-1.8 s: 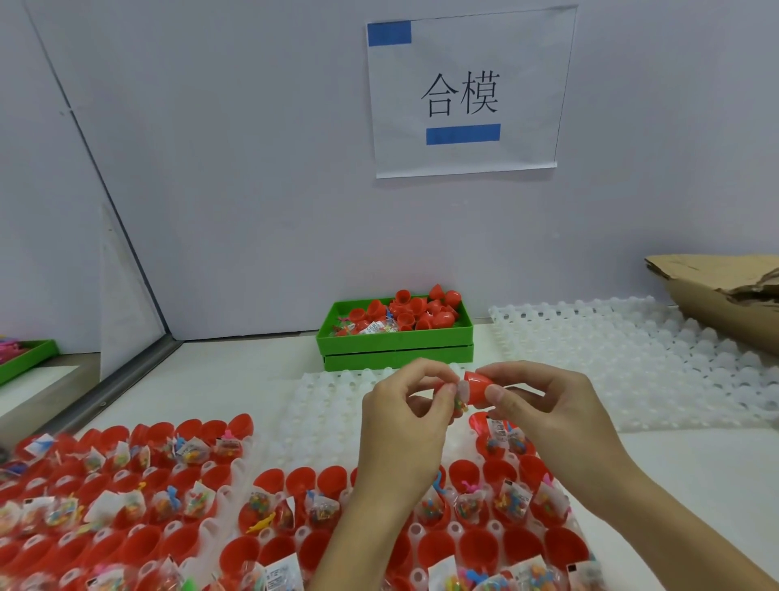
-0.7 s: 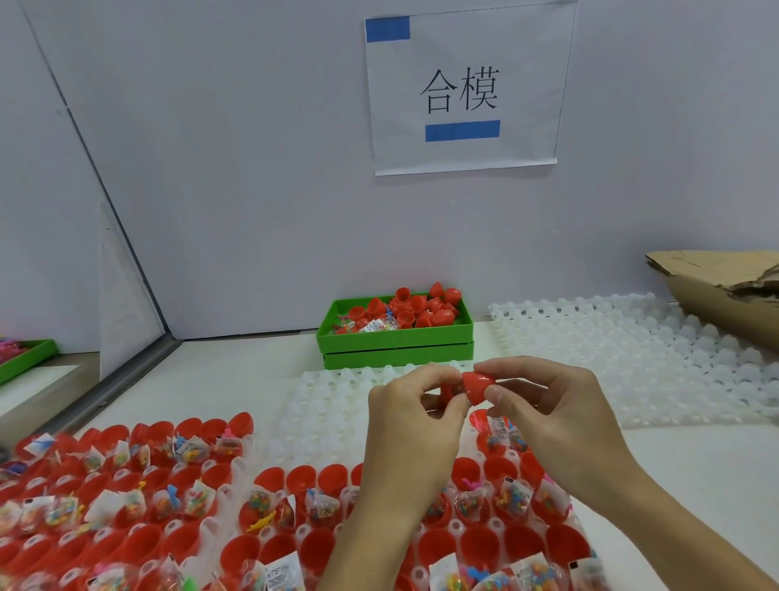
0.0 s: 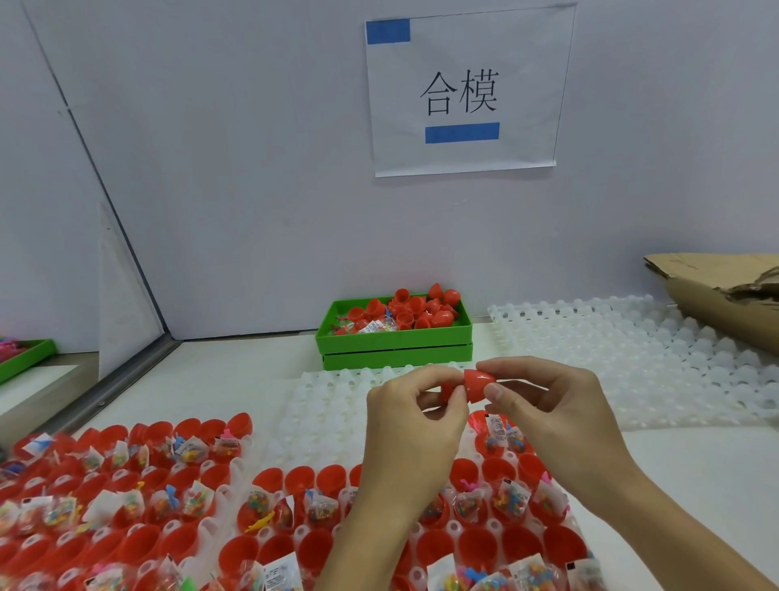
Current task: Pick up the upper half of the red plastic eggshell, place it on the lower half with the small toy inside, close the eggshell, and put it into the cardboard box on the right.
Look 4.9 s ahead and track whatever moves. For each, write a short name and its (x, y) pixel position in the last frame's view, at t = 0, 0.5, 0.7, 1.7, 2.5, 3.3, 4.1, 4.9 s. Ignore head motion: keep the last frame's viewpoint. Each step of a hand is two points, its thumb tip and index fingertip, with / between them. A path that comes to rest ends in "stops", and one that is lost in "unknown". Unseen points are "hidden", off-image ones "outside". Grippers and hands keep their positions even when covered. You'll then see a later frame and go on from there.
red plastic toy egg: (470, 386) (475, 379) (474, 380) (475, 396) (480, 403) (492, 388) (486, 392) (486, 379)
left hand: (466, 385)/(482, 374) (472, 390)/(465, 347) (476, 391)/(468, 357) (462, 406)/(476, 371) (488, 408)/(497, 380) (511, 417)/(482, 353) (479, 378)/(504, 396) (482, 386)/(481, 360)
right hand: (481, 389)/(476, 366) (487, 382)/(485, 361) (485, 383)/(481, 361) (480, 405)/(477, 384) (455, 405)/(441, 399) (495, 390)/(475, 366) (472, 405)/(464, 355) (489, 398)/(493, 370)

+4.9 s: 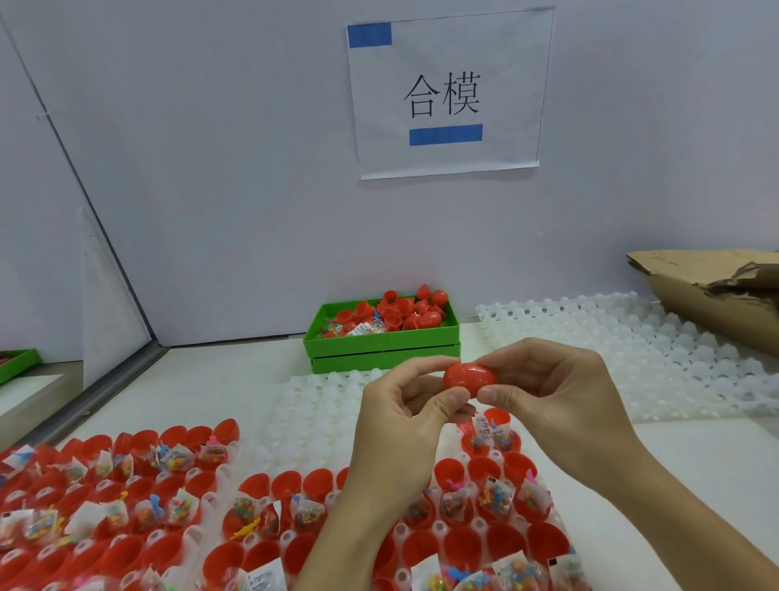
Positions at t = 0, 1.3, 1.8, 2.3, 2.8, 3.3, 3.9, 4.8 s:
red plastic toy egg: (469, 379) (467, 394) (466, 385) (466, 386) (463, 397) (457, 377) (475, 378) (474, 382)
left hand: (465, 386)/(464, 360) (462, 400)/(470, 391) (456, 389)/(464, 382) (456, 390)/(462, 381) (455, 405)/(468, 407) (468, 383)/(459, 365) (476, 372)/(454, 342) (456, 375)/(467, 360)
right hand: (471, 398)/(475, 370) (470, 401)/(472, 391) (468, 392)/(472, 376) (473, 395)/(472, 375) (470, 402)/(464, 391) (462, 384)/(457, 356) (464, 380)/(455, 356) (467, 403)/(457, 344)

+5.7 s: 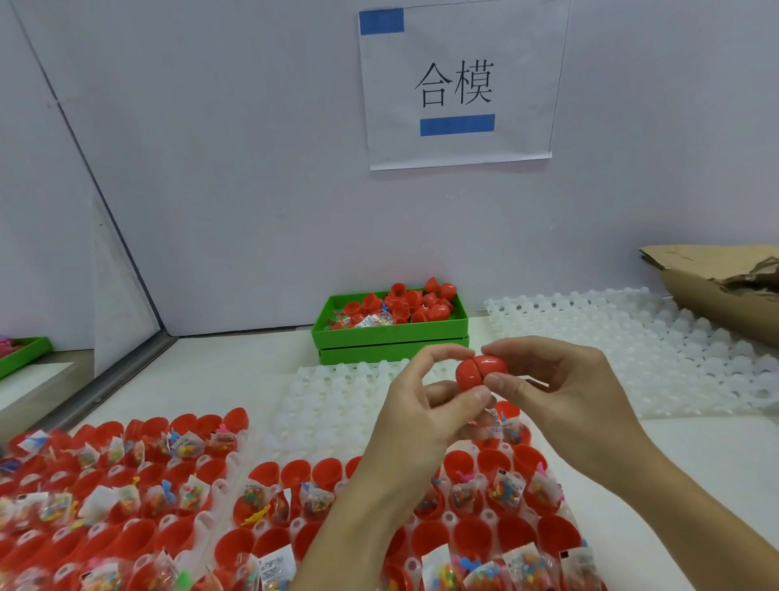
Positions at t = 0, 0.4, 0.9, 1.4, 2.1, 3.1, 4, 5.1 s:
red plastic toy egg: (481, 373) (478, 372) (476, 370) (473, 370) (472, 374) (477, 369) (473, 375) (472, 396)
left hand: (485, 386)/(479, 356) (473, 377)/(476, 348) (478, 379)/(479, 348) (464, 373)/(471, 357) (470, 375)/(478, 374) (473, 382)/(471, 344) (474, 386)/(468, 345) (457, 400)/(479, 377)
right hand: (482, 382)/(483, 356) (486, 382)/(481, 357) (489, 368)/(482, 352) (496, 367)/(482, 351) (489, 372)/(476, 353) (486, 373)/(481, 350) (488, 382)/(477, 352) (485, 401)/(459, 379)

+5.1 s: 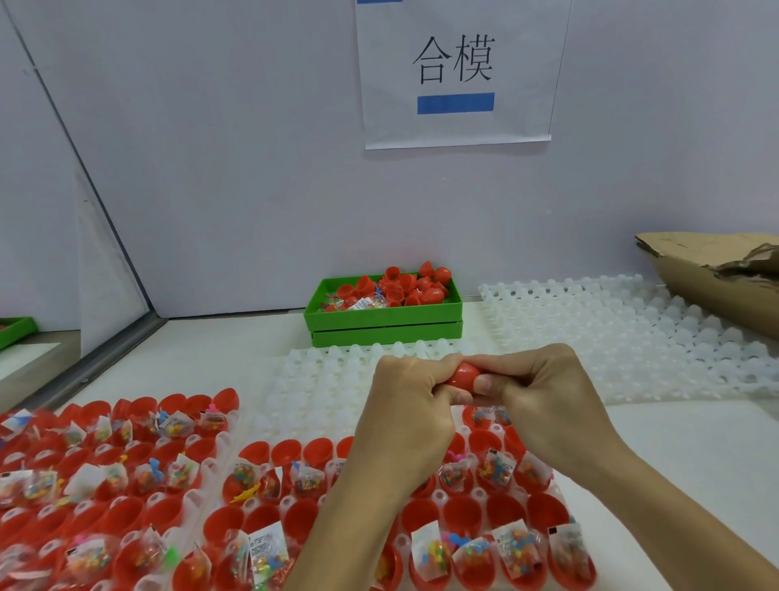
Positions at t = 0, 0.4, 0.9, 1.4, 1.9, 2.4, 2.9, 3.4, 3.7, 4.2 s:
red plastic toy egg: (465, 377) (460, 375) (470, 362) (472, 364) (456, 348) (467, 360) (468, 359) (467, 365) stops
left hand: (449, 381)/(472, 358) (446, 379)/(473, 356) (487, 369)/(468, 331) (478, 367)/(483, 343) (444, 339)/(458, 316) (469, 379)/(471, 334) (466, 370)/(475, 329) (460, 374)/(472, 335) (445, 367)/(466, 336) (461, 368)/(473, 343)
right hand: (477, 382)/(452, 359) (467, 372)/(443, 353) (479, 350)/(445, 348) (473, 354)/(445, 348) (465, 361)/(450, 324) (467, 372)/(460, 336) (474, 367)/(470, 333) (470, 371)/(466, 339) (469, 371)/(456, 343) (449, 369)/(436, 352)

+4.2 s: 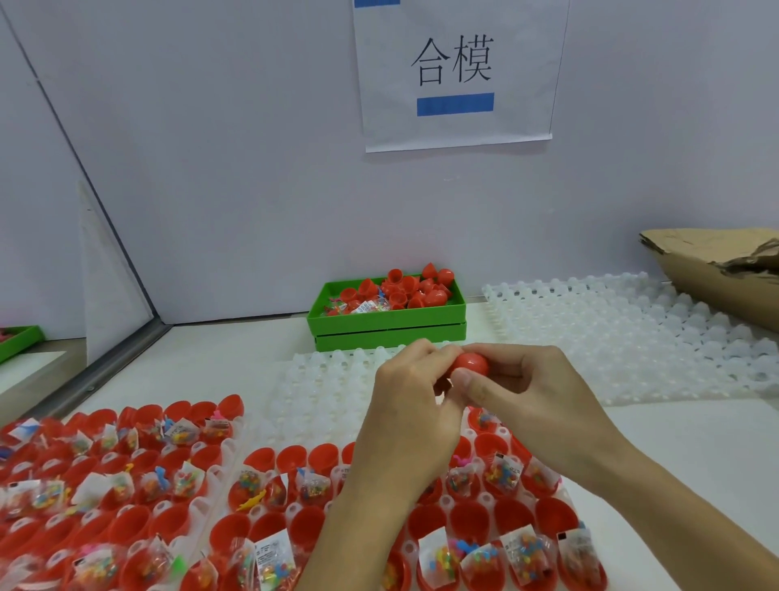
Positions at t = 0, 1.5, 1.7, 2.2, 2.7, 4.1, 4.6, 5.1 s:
red plastic toy egg: (469, 367) (479, 361) (471, 363) (426, 279) (375, 257) (354, 293) stops
left hand: (466, 371)/(477, 346) (466, 355)/(481, 360) (464, 360)/(470, 354) (424, 277)/(431, 279) (380, 257)/(374, 257) (350, 299)/(334, 265) (464, 384)/(475, 368) (485, 407)/(480, 376)
right hand: (454, 373)/(440, 355) (458, 387)/(461, 333) (458, 397)/(456, 332) (430, 279)/(426, 281) (378, 242)/(386, 266) (531, 339)/(512, 322) (513, 398)/(498, 389) (517, 395)/(499, 386)

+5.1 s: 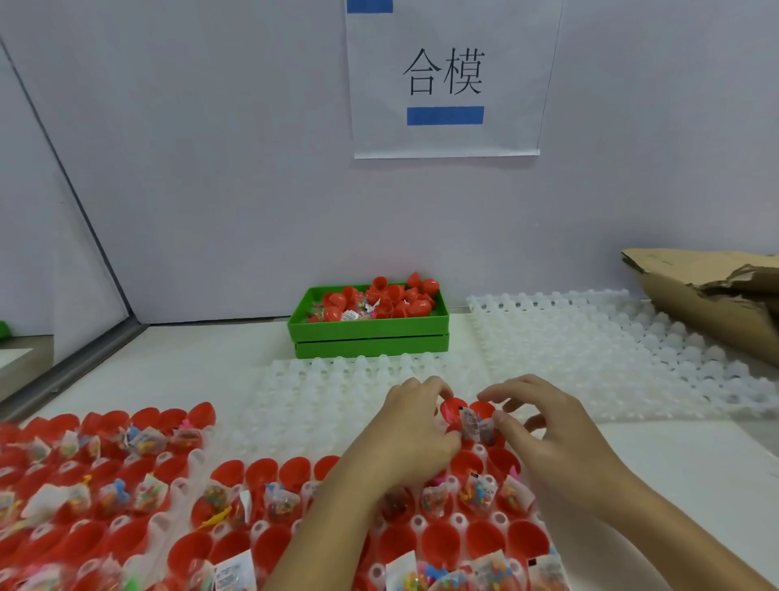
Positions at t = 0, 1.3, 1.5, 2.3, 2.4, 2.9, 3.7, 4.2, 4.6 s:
red plastic toy egg: (459, 422) (471, 410) (475, 400) (471, 415) (472, 415) (473, 408) (490, 425) (492, 426) (489, 416)
small pink toy piece: hidden (469, 397) (471, 390) (473, 397) (474, 398) (481, 395) (501, 387) (488, 416) (485, 406)
left hand: (461, 423)/(458, 391) (451, 399)/(465, 383) (441, 384)/(463, 369) (489, 424)/(470, 381) (491, 424)/(472, 384) (484, 422)/(473, 403) (488, 444)/(480, 395) (494, 442)/(484, 399) (494, 429)/(485, 402)
right hand: (494, 412)/(476, 403) (479, 406)/(467, 379) (487, 397)/(481, 375) (489, 402)/(477, 399) (500, 402)/(480, 403) (490, 405)/(473, 389) (502, 386)/(497, 380) (500, 408)/(482, 412) (501, 402)/(474, 399)

